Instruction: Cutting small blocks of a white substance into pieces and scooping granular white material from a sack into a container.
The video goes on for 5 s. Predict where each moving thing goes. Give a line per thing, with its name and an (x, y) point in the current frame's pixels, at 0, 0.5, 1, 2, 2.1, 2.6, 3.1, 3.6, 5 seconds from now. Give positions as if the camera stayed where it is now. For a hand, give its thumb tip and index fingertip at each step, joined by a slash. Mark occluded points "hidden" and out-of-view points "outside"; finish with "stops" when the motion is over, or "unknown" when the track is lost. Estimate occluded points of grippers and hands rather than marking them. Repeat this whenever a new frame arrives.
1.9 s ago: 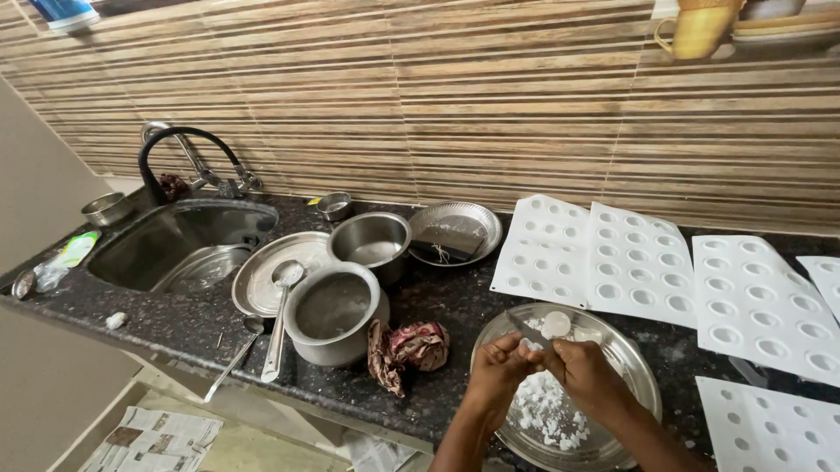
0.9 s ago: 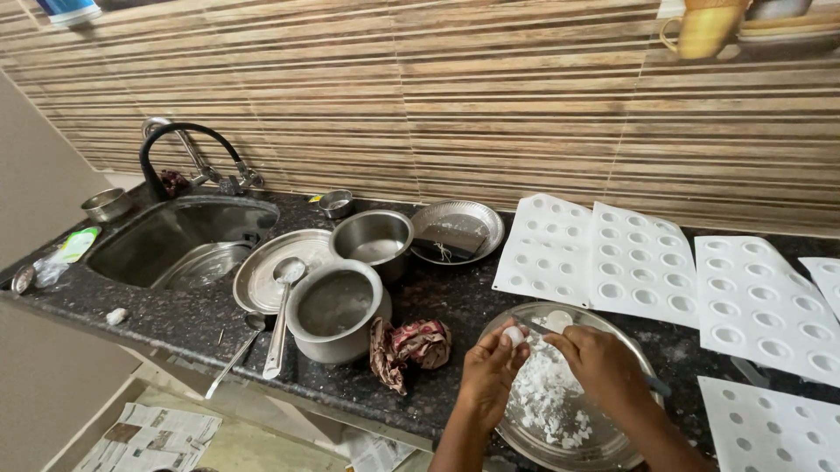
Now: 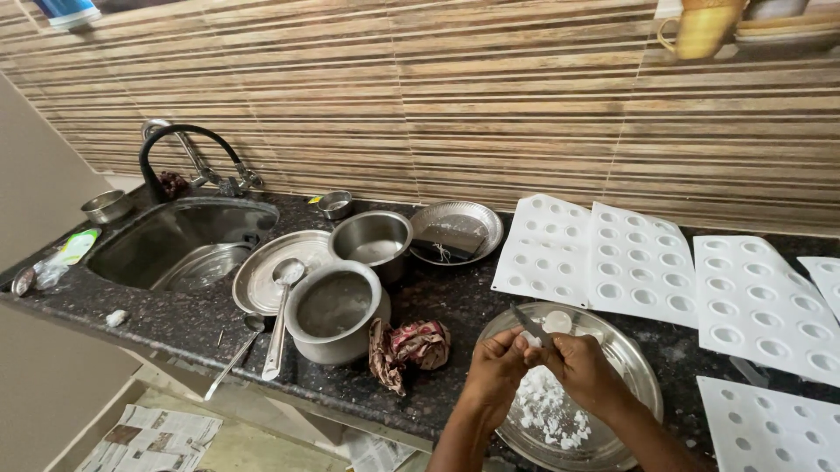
small white round block: (530, 340) (527, 348) (510, 342) (529, 348) (528, 349) (526, 336) (518, 338) (525, 345) (512, 342)
left hand: (525, 333)/(541, 333) (523, 339)/(525, 347) (504, 342)/(509, 336) (529, 349)/(541, 341) (531, 351)/(540, 344) (526, 339)/(534, 328) (516, 339)/(520, 328) (526, 348)/(536, 336) (513, 341)/(516, 332)
right hand: (529, 352)/(541, 361) (531, 354)/(557, 369) (551, 344)/(550, 355) (540, 356)/(552, 370) (537, 356)/(549, 373) (541, 346)/(549, 354) (534, 350)/(559, 361) (535, 354)/(531, 354) (540, 340)/(572, 359)

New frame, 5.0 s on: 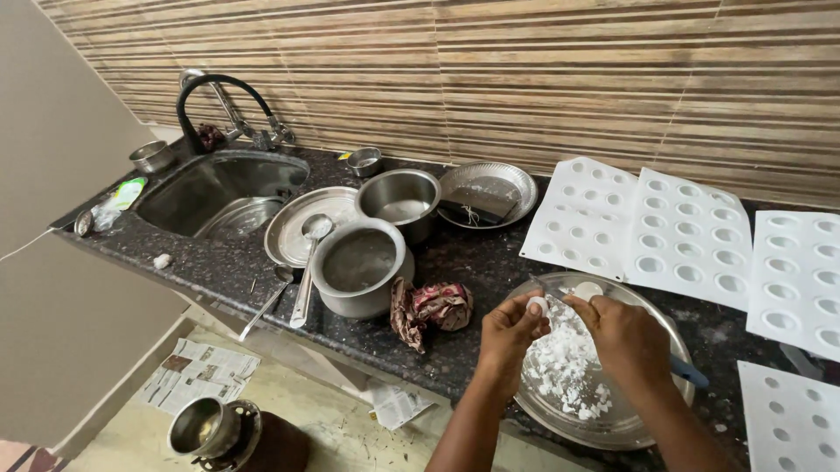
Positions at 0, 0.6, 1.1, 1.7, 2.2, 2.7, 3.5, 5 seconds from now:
knife with blue handle: (556, 295) (563, 289) (564, 295) (541, 287) (558, 270) (534, 262) (578, 259) (576, 297)
small white round block: (537, 305) (558, 303) (556, 305) (535, 295) (518, 278) (515, 267) (571, 268) (539, 315)
left hand: (538, 304)/(542, 295) (557, 304)/(568, 298) (562, 309)/(563, 291) (543, 296)/(543, 284) (511, 273)/(522, 267) (509, 261)/(528, 263) (560, 261)/(580, 266) (534, 314)/(539, 304)
right hand: (566, 305)/(599, 326) (555, 315)/(572, 321) (565, 311)/(576, 327) (545, 297)/(559, 324) (557, 284)/(580, 303) (518, 284)/(530, 289) (565, 283)/(600, 287) (587, 307)/(617, 321)

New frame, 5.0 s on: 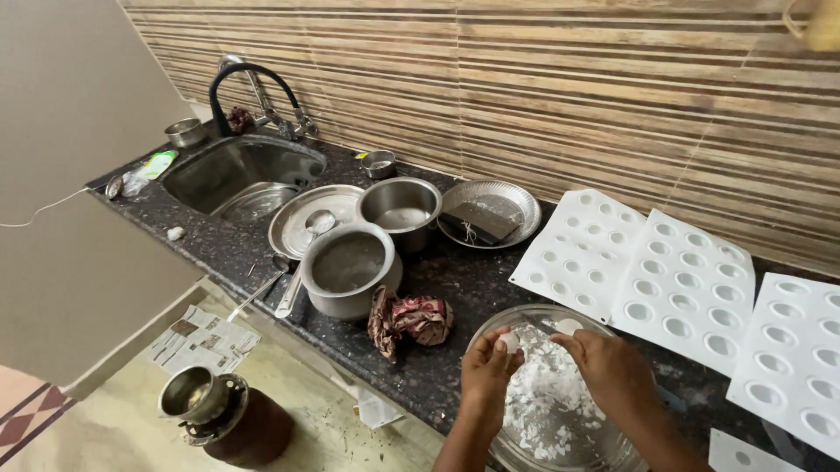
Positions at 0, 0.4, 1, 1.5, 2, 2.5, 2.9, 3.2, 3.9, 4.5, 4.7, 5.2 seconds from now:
knife with blue handle: (546, 329) (525, 325) (503, 339) (501, 341) (518, 333) (511, 331) (509, 335) (507, 335) (526, 328) (519, 335) stops
left hand: (502, 339)/(510, 330) (505, 342)/(520, 329) (489, 340)/(510, 334) (489, 341)/(503, 327) (494, 345)/(506, 331) (506, 350)/(515, 343) (503, 349)/(512, 344) (508, 351)/(512, 348) (492, 342)/(496, 322) (506, 354)/(505, 335) (507, 347)/(516, 333) (515, 348)/(520, 329)
right hand: (554, 341)/(583, 360) (516, 356)/(534, 361) (496, 357)/(524, 367) (508, 360)/(521, 370) (514, 358)/(535, 364) (508, 356)/(517, 365) (513, 356)/(534, 373) (511, 356)/(536, 378) (540, 339)/(549, 349) (506, 363)/(528, 369) (505, 363)/(523, 362) (508, 357)/(532, 376)

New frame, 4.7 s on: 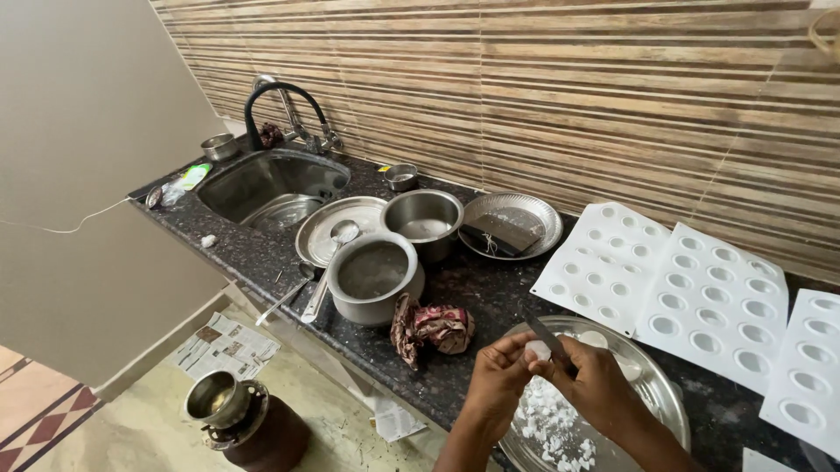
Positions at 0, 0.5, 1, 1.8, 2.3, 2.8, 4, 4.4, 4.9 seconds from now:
small white round block: (538, 350) (540, 347) (541, 350) (524, 346) (534, 345) (533, 347) (515, 341) (533, 344) (534, 346)
left hand: (535, 350)/(544, 336) (542, 351)/(547, 333) (542, 351)/(547, 336) (518, 342)/(522, 333) (533, 348)/(540, 333) (530, 348)/(537, 335) (509, 340)/(515, 328) (530, 348)/(536, 338) (528, 347)/(537, 339)
right hand: (532, 365)/(550, 366) (535, 360)/(559, 379) (538, 359)/(555, 378) (546, 359)/(584, 378) (533, 358)/(533, 354) (529, 357)/(542, 375) (561, 344)/(584, 365) (532, 357)/(532, 353) (531, 353)/(523, 351)

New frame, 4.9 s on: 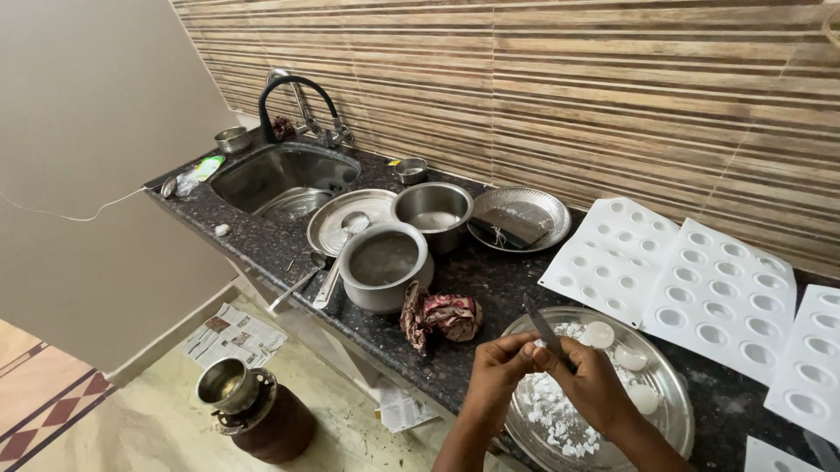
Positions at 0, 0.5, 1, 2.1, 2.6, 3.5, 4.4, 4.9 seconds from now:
small white round block: (539, 344) (541, 346) (536, 347) (536, 343) (541, 349) hidden (510, 342) (529, 345)
left hand: (534, 344)/(543, 336) (540, 346)/(552, 343) (536, 344)/(551, 347) (530, 342)/(542, 336) (531, 342)/(550, 345) (531, 342)/(549, 349) (508, 338)/(512, 332) (527, 342)/(537, 337)
right hand: (536, 350)/(529, 348) (540, 355)/(546, 374) (539, 354)/(531, 360) (534, 352)/(539, 354) (535, 358)/(528, 348) (536, 354)/(536, 385) (568, 340)/(579, 371) (543, 341)/(544, 357)

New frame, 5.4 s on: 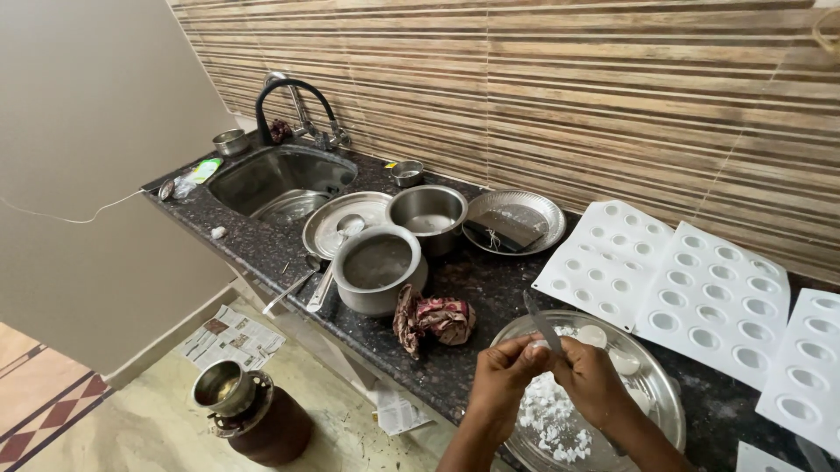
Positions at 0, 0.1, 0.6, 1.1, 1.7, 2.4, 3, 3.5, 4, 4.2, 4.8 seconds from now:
knife with blue handle: (546, 329) (542, 333) (545, 328) (548, 332) (536, 333) (540, 338) (541, 338) (534, 340) (525, 335) (540, 332) (544, 328)
small white round block: (541, 344) (537, 344) (540, 344) (546, 348) (528, 344) (528, 346) (535, 349) (531, 352) (522, 347) (523, 343) (538, 344)
left hand: (539, 346)/(549, 338) (539, 347)/(548, 340) (537, 346)/(548, 337) (544, 348)/(552, 343) (531, 343)/(536, 335) (528, 346)/(536, 335) (537, 352)/(542, 339) (532, 351)/(541, 353) (529, 347)/(533, 337) (520, 342)/(523, 331) (531, 344)/(540, 332)
right hand: (541, 354)/(535, 344) (541, 349)/(534, 363) (534, 352)/(537, 351) (541, 355)/(542, 364) (537, 351)/(551, 377) (532, 356)/(536, 360) (534, 357)/(534, 357) (531, 358)/(533, 375) (529, 354)/(546, 378) (553, 346)/(565, 368) (534, 354)/(541, 354)

